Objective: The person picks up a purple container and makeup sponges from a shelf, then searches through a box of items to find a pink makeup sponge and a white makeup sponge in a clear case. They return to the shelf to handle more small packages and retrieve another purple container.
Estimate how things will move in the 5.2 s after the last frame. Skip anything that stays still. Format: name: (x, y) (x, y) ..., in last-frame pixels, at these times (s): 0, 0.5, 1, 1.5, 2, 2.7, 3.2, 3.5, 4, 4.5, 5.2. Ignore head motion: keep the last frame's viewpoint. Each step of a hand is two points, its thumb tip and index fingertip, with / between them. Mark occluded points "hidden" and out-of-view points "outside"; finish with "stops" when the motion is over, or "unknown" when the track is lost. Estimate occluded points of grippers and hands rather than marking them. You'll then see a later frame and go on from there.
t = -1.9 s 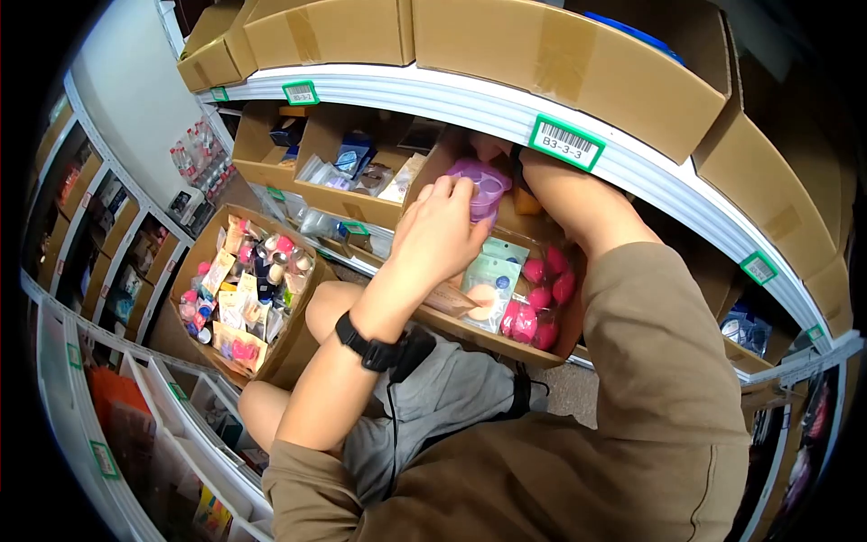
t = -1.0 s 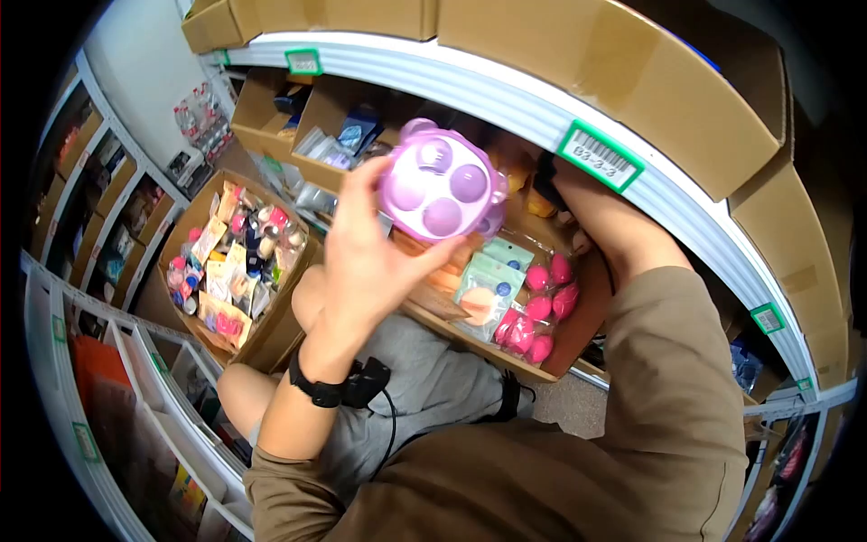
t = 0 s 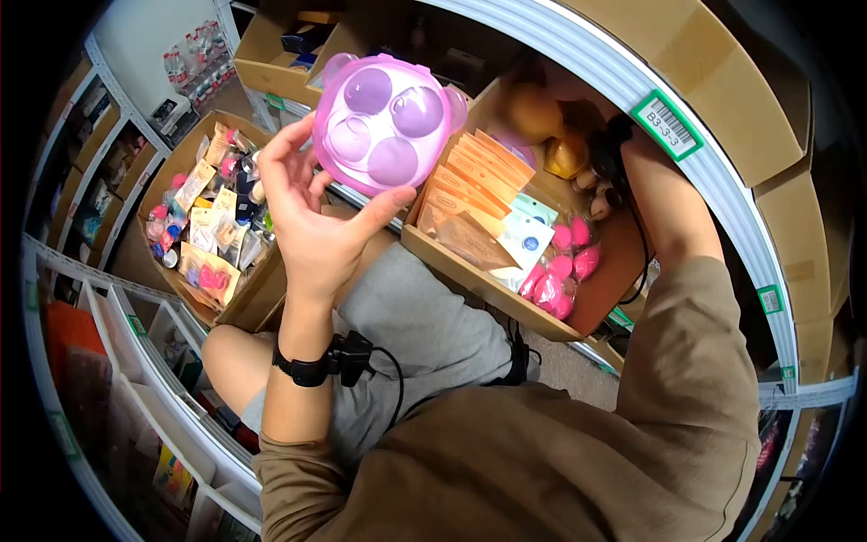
purple bear-shaped sponge case: (383, 125) (388, 127) (387, 132) (387, 133) (375, 135) (371, 137) (393, 146) (414, 153) (417, 152) (406, 150) (406, 151)
lavender plastic sponge case: (516, 152) (516, 152) (516, 152) (516, 152) (516, 152) (516, 152) (516, 152) (515, 142) (512, 126) (510, 121) (528, 143)
left hand: (409, 185)/(312, 115) (413, 187)/(315, 115) (411, 196)/(315, 121) (408, 197)/(310, 119) (404, 203)/(298, 123) (394, 198)/(292, 124) (418, 212)/(316, 131) (440, 220)/(338, 134) (443, 217)/(345, 132) (433, 217)/(333, 135) (432, 216)/(330, 134)
right hand: (543, 95)/(539, 72) (528, 111)/(520, 86) (533, 105)/(521, 79) (580, 149)/(573, 121) (584, 155)/(572, 123) (573, 145)/(552, 122) (538, 135)/(545, 121) (504, 157)/(521, 140) (512, 144)/(512, 112) (503, 128)/(511, 112) (504, 113)/(502, 90)

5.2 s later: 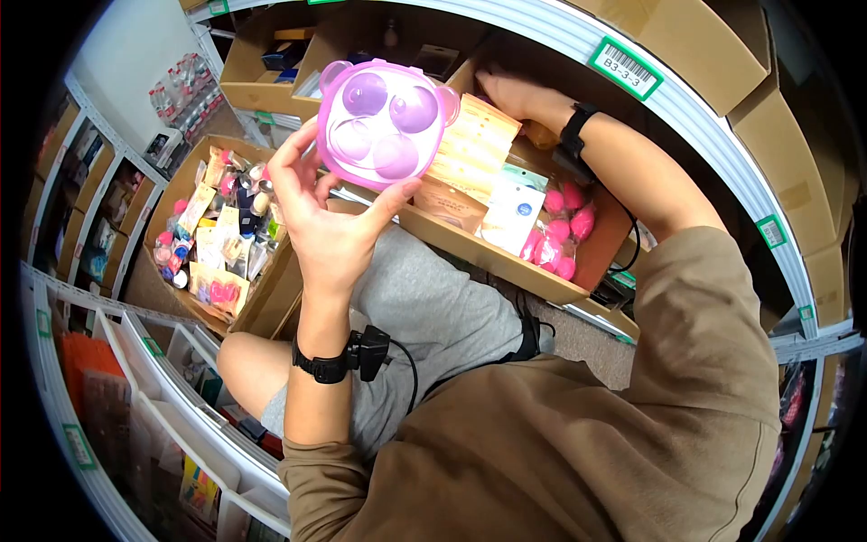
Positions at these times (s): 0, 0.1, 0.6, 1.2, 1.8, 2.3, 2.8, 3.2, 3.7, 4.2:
purple bear-shaped sponge case: (382, 123) (377, 125) (383, 127) (411, 129) (579, 89) (621, 138) (555, 122) (537, 132) (529, 125) (528, 128)
lavender plastic sponge case: (506, 117) (509, 120) (523, 132) (521, 126) (530, 125) stops
stack of peach paper packets: (470, 157) (470, 157) (470, 157) (470, 157) (470, 157) (477, 167) (455, 195) (459, 197) stops
left hand: (412, 177)/(314, 119) (410, 176)/(311, 120) (415, 179)/(318, 120) (432, 185)/(338, 121) (525, 126)/(478, 55) (512, 126)/(503, 82) (505, 152)/(487, 140) (514, 153)/(490, 135) (512, 147)/(494, 130) (501, 151)/(487, 138)
right hand: (481, 94)/(475, 74) (482, 96)/(474, 78) (486, 104)/(483, 92) (497, 90)/(492, 76) (530, 83)/(508, 49) (578, 154)/(584, 140) (533, 139)/(520, 92) (523, 149)/(502, 101) (517, 133)/(504, 99) (520, 127)/(520, 103)

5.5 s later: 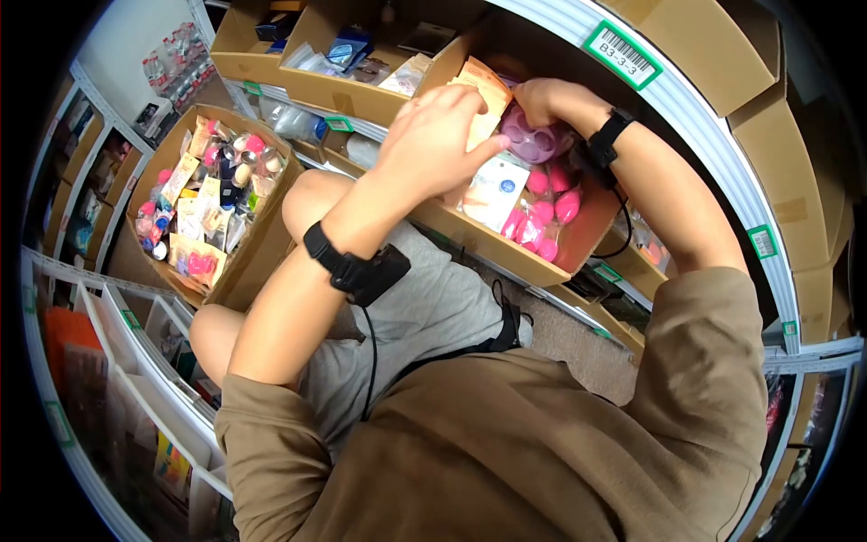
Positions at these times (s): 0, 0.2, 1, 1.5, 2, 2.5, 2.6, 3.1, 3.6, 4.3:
purple bear-shaped sponge case: (532, 135) (527, 136) (537, 104) stops
cardboard bin of pink sponges and packets: (509, 165) (509, 165) (509, 165) (507, 165) (516, 149) (527, 132) (527, 130) (518, 124) stops
left hand: (504, 139)/(477, 103) (444, 115)/(421, 95) (394, 163)/(378, 158) (465, 269)/(467, 233) (475, 248)/(480, 200) (484, 224)/(489, 184) (475, 210)/(477, 180) (379, 138)/(372, 121) (144, 186)/(148, 186) (117, 228)/(115, 230)
right hand: (532, 122)/(529, 109) (533, 134)/(520, 93) (560, 82)/(557, 82) (567, 122)/(556, 110) (548, 89)/(528, 72) (529, 213)/(545, 191) (524, 218)/(539, 188) (492, 219)/(490, 188) (351, 186)/(343, 153) (162, 165)/(175, 165)

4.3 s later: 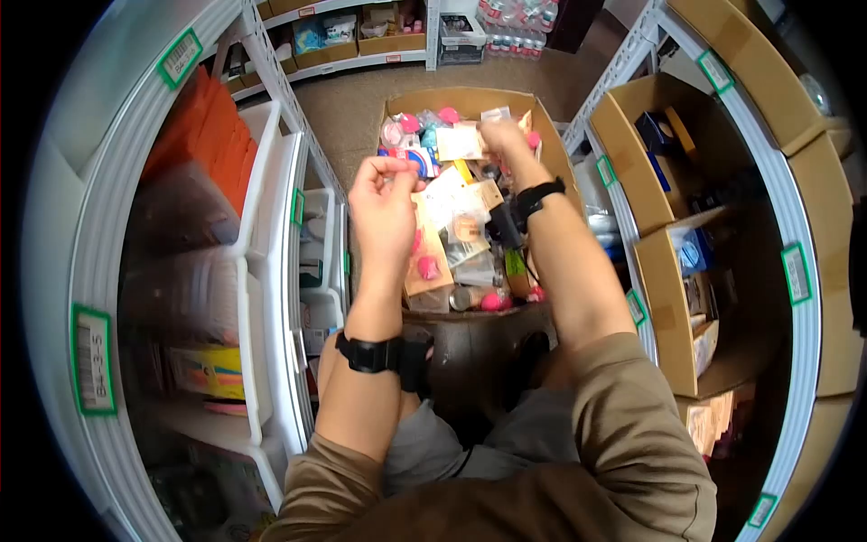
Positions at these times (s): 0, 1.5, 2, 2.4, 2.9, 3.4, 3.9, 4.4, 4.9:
peach paper puff packet: (459, 142) (564, 180) (608, 192) (725, 415) (725, 453) (702, 413) (696, 423) stops
left hand: (410, 164)/(406, 162) (565, 221)/(563, 200) (614, 248)/(612, 217) (679, 432)/(691, 414) (679, 450)/(704, 431) (687, 440)/(697, 421) (626, 348)/(618, 339) (386, 183)/(379, 179) (402, 177)/(396, 176)
right hand: (477, 125)/(483, 135) (618, 198)/(625, 176) (658, 231)/(653, 199) (735, 440)/(755, 411) (721, 467)/(733, 462) (694, 429)/(696, 437) (724, 428)/(739, 422) (468, 182)/(477, 168) (459, 228)/(466, 219)

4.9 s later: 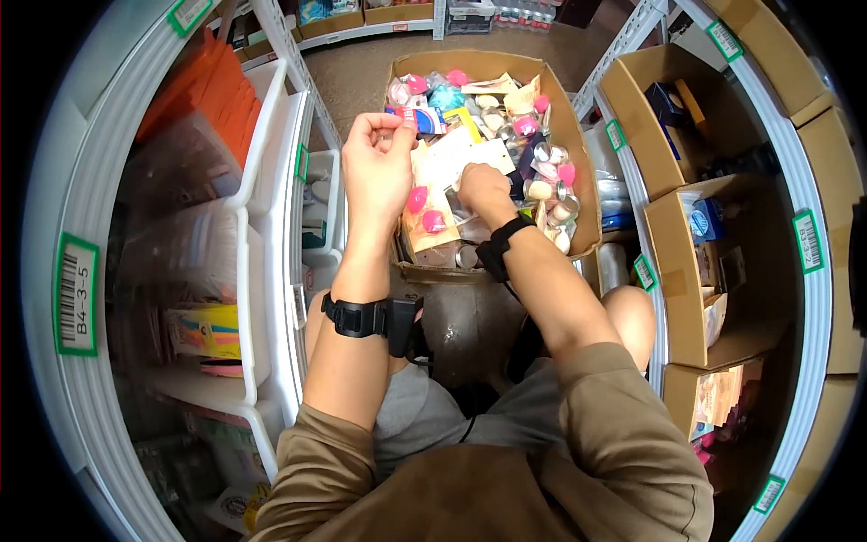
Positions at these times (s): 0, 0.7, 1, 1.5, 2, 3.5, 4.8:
frosted CECOMO puff pouch: (463, 190) (514, 135) (513, 134) (585, 150) (662, 213) (670, 531) outside
left hand: (409, 119)/(403, 119) (498, 136)/(498, 136) (491, 133)/(494, 140) (551, 155)/(552, 136) (642, 221)/(635, 193) (660, 530)/(667, 522) outside/(656, 531)
right hand: (466, 185)/(473, 176) (526, 148)/(522, 148) (525, 145)/(518, 141) (600, 154)/(593, 148) (661, 231)/(662, 220) outside/(665, 541) outside

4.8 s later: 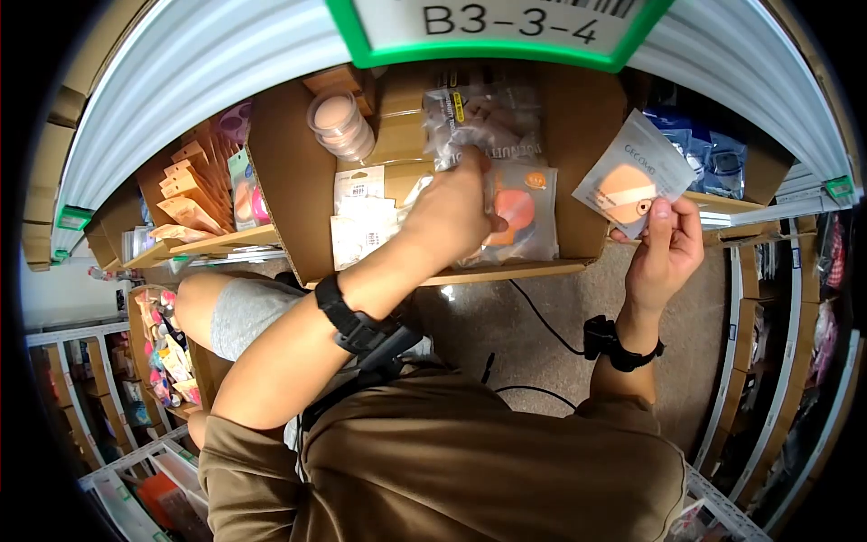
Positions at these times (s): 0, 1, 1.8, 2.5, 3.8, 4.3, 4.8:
frosted CECOMO puff pouch: (634, 178) (652, 173) (643, 172) (587, 193) (132, 315) (155, 281) (128, 293)
clear packet with coral puff: (515, 214) (419, 162) (462, 139) stops
small white packet of beige puffs: (366, 233) (366, 233) (381, 187) (368, 184) hidden hidden hidden
mint green puff packet: (244, 187) (244, 187) (244, 187) (244, 187) (244, 187) (225, 172) (159, 218)
left hand: (496, 217)/(480, 165) (397, 178)/(392, 163) (392, 205)/(380, 167) (475, 254)/(462, 185) (123, 331)/(125, 306) (144, 286)/(150, 281) (119, 306)/(121, 295)
right hand: (661, 200)/(652, 191) (682, 193)/(672, 182) (670, 196)/(661, 181) (620, 206)/(619, 196) (210, 238)/(199, 219) (224, 168)/(232, 147) (155, 214)/(153, 190)

